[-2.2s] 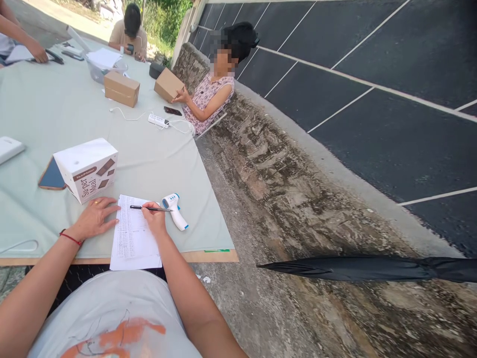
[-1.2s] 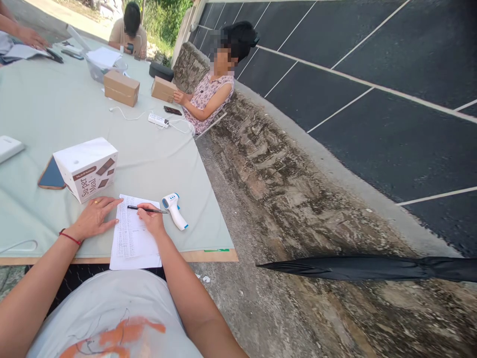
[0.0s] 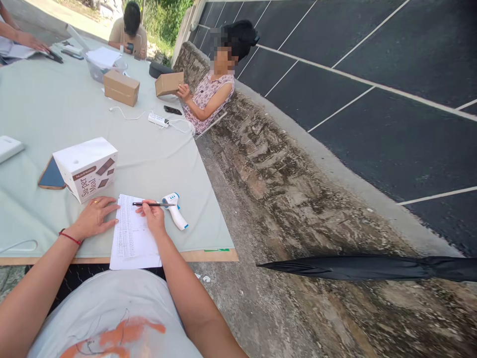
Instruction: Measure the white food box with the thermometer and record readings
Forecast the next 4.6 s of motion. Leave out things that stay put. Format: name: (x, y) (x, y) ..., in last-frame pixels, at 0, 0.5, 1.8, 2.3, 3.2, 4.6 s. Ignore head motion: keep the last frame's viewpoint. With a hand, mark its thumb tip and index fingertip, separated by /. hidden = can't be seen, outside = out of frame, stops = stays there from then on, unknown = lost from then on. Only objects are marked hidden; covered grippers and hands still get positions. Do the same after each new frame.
black pen: (153, 204) (153, 205) (150, 204) (151, 202) (151, 207) (155, 215)
right hand: (143, 202)/(142, 203) (139, 206)/(141, 206) (146, 206)/(142, 208) (156, 202)/(147, 194) (148, 205)/(143, 202) (141, 210)/(141, 210)

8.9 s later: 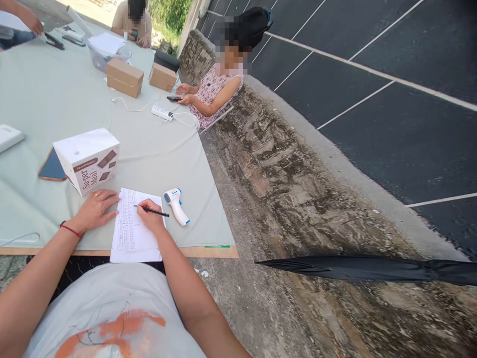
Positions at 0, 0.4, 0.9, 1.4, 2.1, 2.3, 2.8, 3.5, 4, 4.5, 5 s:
black pen: (151, 210) (152, 210) (152, 210) (152, 210) (152, 211) (152, 211) (153, 211) (154, 213) (140, 210) stops
white Super Meal food box: (88, 160) (88, 160) (88, 160) (88, 160) (88, 160) (88, 160) (88, 160) (88, 160) (87, 160) (101, 170) (114, 179)
left hand: (117, 211)/(120, 201) (118, 211)/(120, 200) (119, 213)/(123, 205) (119, 213)/(123, 205) (119, 213)/(123, 205) (119, 213)/(123, 205) (119, 213)/(123, 205) (105, 197)/(103, 190) (94, 186)/(66, 167) unknown
right hand: (139, 208)/(139, 210) (140, 207)/(140, 209) (140, 208)/(140, 209) (140, 208)/(140, 209) (141, 208)/(141, 209) (141, 208)/(141, 210) (142, 208)/(142, 209) (146, 201)/(142, 197) (149, 207)/(141, 194) (146, 205)/(140, 197) (151, 203)/(147, 193)

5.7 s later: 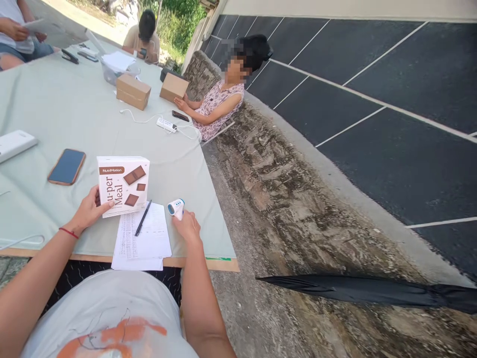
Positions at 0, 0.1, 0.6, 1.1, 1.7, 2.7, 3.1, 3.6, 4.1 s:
white and blue infrared thermometer: (177, 210) (175, 209) (135, 215) stops
right hand: (175, 217)/(178, 215) (172, 215)/(174, 213) (129, 223)/(130, 226) (130, 223)/(128, 226) (128, 221)/(125, 223) (126, 225)/(129, 230) (129, 225)/(129, 230) stops

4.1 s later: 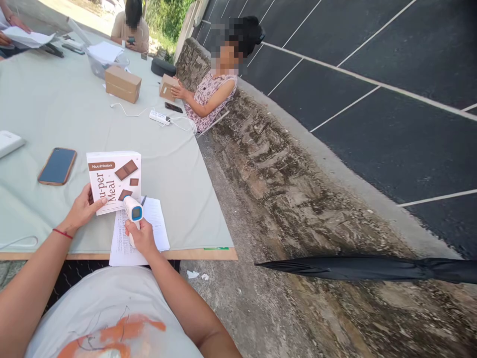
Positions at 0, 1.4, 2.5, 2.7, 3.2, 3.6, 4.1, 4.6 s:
black pen: (143, 202) (143, 202) (143, 202) (143, 202) (143, 202) (143, 202) (141, 221) (144, 211)
white and blue infrared thermometer: (133, 213) (136, 213) (151, 197) (165, 200) (169, 200) (174, 201) stops
right hand: (126, 222)/(127, 227) (128, 222)/(127, 228) (146, 212)/(153, 198) (162, 210)/(169, 200) (168, 206)/(172, 198) (152, 214)/(142, 203) (149, 213)/(139, 207) (152, 210)/(151, 208)

